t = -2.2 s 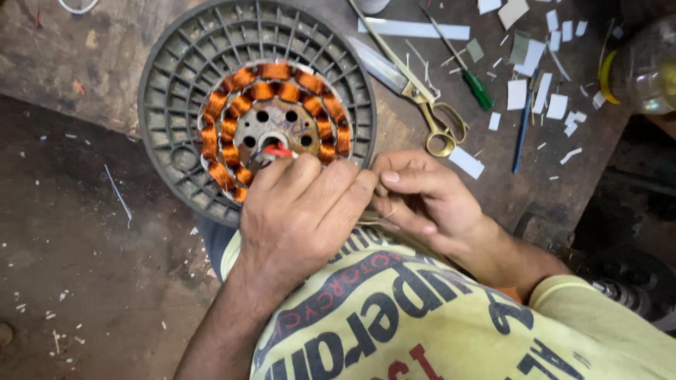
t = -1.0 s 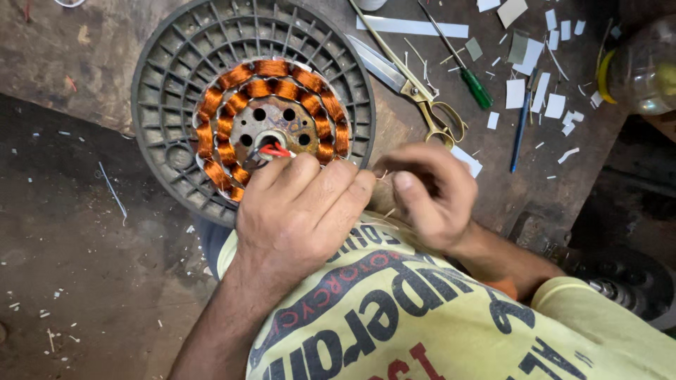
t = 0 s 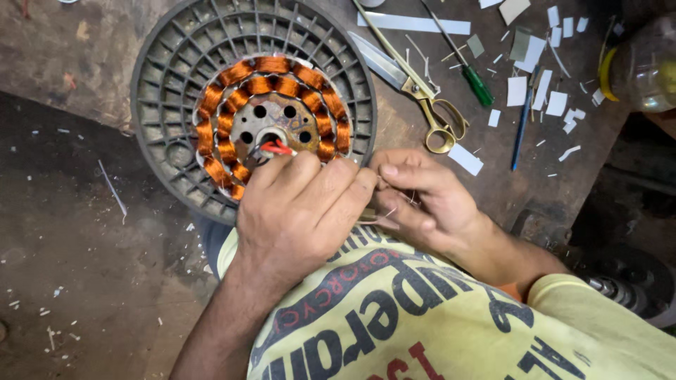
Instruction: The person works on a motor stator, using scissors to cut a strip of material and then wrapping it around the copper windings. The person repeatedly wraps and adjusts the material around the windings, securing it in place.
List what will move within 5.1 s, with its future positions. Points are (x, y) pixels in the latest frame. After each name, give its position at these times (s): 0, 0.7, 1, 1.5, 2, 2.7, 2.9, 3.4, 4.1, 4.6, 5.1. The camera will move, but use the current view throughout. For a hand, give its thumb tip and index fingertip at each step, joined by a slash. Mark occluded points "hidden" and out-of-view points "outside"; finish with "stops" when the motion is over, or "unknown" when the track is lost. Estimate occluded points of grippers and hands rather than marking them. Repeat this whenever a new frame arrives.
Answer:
left hand: (361, 195)/(367, 173) (361, 197)/(364, 170) (358, 197)/(363, 171) (358, 198)/(364, 170) (359, 197)/(366, 169) (359, 197)/(366, 169) (361, 199)/(365, 170) (360, 196)/(367, 168) (322, 216)/(234, 165) (303, 204)/(262, 151) (307, 194)/(291, 163)
right hand: (385, 186)/(380, 174) (384, 174)/(388, 162) (385, 181)/(376, 173) (394, 176)/(379, 183) (391, 188)/(383, 187) (389, 184)/(399, 165) (379, 173)/(389, 168) (382, 178)/(387, 169) (344, 158)/(320, 147) (348, 139)/(346, 133) (327, 181)/(321, 169)

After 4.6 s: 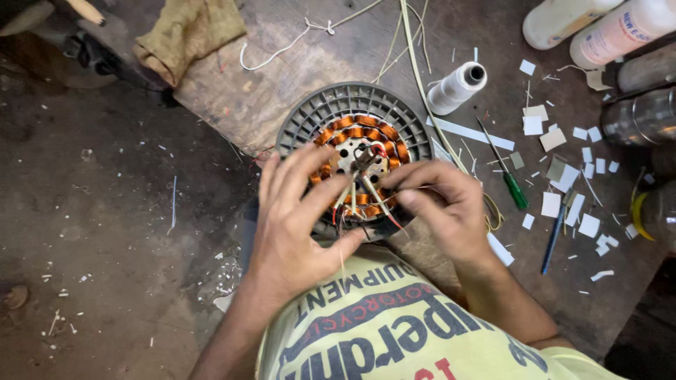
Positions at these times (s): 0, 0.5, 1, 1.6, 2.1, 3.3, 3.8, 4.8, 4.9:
left hand: (355, 235)/(343, 183) (364, 224)/(363, 195) (385, 211)/(378, 199) (391, 210)/(383, 196) (339, 212)/(331, 196) (381, 225)/(384, 204) (376, 223)/(381, 206) (382, 220)/(385, 205) (388, 219)/(387, 207)
right hand: (404, 195)/(404, 190) (383, 217)/(382, 205) (422, 185)/(419, 183) (419, 182)/(417, 182) (442, 163)/(431, 171) (404, 222)/(412, 217) (409, 202)/(416, 206) (407, 231)/(404, 216) (406, 203)/(405, 192)

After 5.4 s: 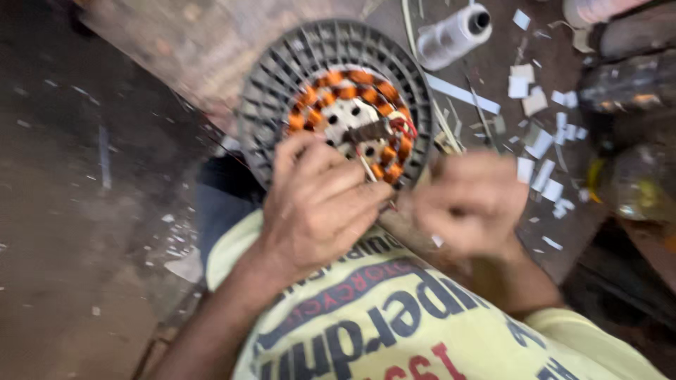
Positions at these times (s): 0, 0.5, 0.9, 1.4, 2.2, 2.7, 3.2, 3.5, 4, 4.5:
motor stator with copper windings: (350, 129) (355, 130) (358, 131) (357, 129) (358, 131) (354, 131) (356, 129) (355, 134) (325, 140) (314, 139)
left hand: (386, 204)/(390, 184) (399, 212)/(397, 201) (393, 221)/(394, 207) (404, 219)/(394, 218) (401, 232)/(401, 220) (398, 224)/(398, 199) (375, 212)/(374, 210) (381, 220)/(370, 177) (333, 252)/(287, 185) (352, 204)/(341, 174)
right hand: (408, 201)/(407, 191) (416, 208)/(420, 197) (416, 217)/(414, 208) (417, 210)/(423, 206) (420, 208)/(418, 207) (443, 238)/(444, 205) (391, 192)/(398, 180) (424, 190)/(426, 178) (440, 123)/(439, 56) (373, 200)/(369, 181)

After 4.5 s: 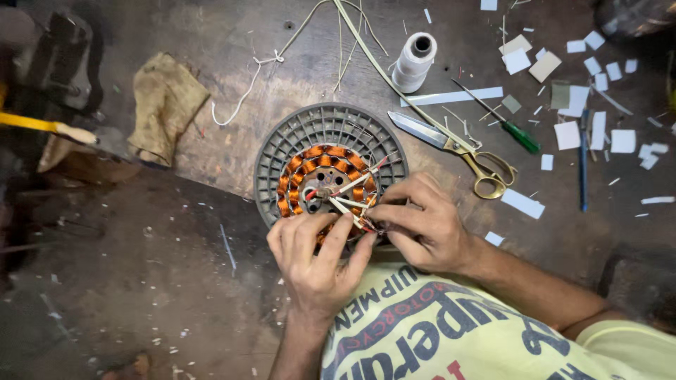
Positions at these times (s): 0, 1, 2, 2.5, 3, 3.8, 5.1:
left hand: (371, 234)/(348, 214) (363, 236)/(349, 221) (365, 241)/(359, 235) (375, 240)/(361, 232) (373, 232)/(374, 207) (373, 229)/(375, 209) (376, 234)/(382, 211)
right hand: (392, 224)/(378, 211) (411, 178)/(407, 173) (413, 213)/(407, 204) (423, 217)/(425, 214) (392, 228)/(393, 213) (396, 210)/(399, 213) (405, 216)/(402, 207)

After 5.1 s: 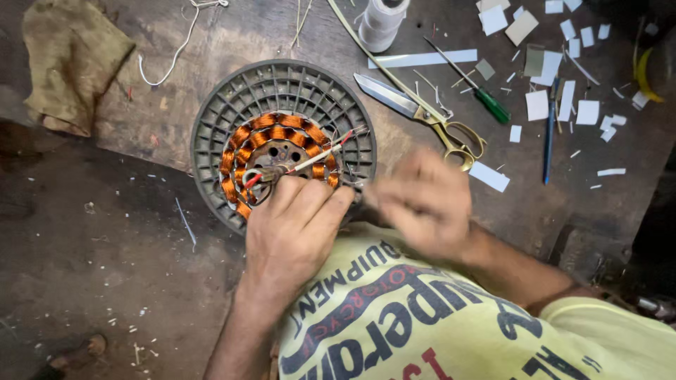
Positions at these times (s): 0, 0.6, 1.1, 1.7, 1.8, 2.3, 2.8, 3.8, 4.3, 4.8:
motor stator with copper windings: (280, 169) (287, 165) (293, 163) (294, 162) (295, 162) (295, 162) (294, 164) (290, 165) (293, 161) (295, 160)
left hand: (341, 214)/(348, 189) (350, 216)/(355, 196) (363, 218)/(364, 200) (362, 222)/(367, 206) (363, 219)/(368, 203) (365, 225)/(368, 215) (367, 227)/(370, 215) (354, 217)/(352, 196) (353, 209)/(354, 194) (354, 217)/(356, 203)
right hand: (372, 194)/(370, 184) (374, 190)/(378, 190) (381, 209)/(379, 199) (392, 206)/(396, 206) (394, 207)/(396, 206) (393, 210)/(395, 208) (390, 227)/(388, 217) (373, 211)/(373, 191) (382, 215)/(381, 178) (371, 186)/(379, 183)

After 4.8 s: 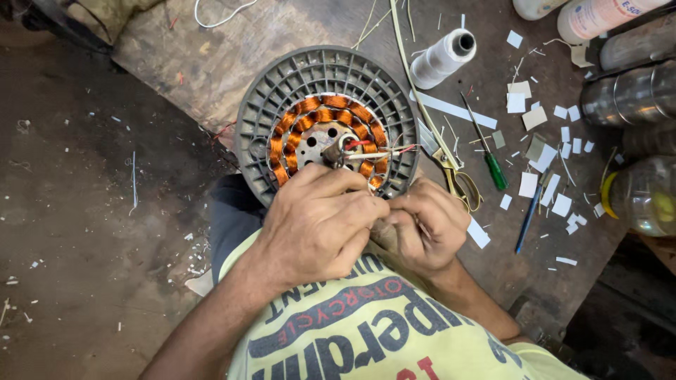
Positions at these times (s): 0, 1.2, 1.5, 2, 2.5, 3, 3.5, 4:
left hand: (367, 223)/(381, 209) (354, 230)/(363, 214) (374, 208)/(375, 189) (384, 187)/(391, 174) (387, 179)/(398, 163) (380, 178)/(392, 156) (396, 175)/(392, 169) (401, 179)/(398, 168)
right hand: (386, 201)/(395, 201) (379, 215)/(405, 209) (395, 205)/(412, 163) (452, 168)/(447, 161) (424, 196)/(428, 185) (423, 170)/(430, 173) (419, 169)/(426, 169) (411, 162)/(417, 163)

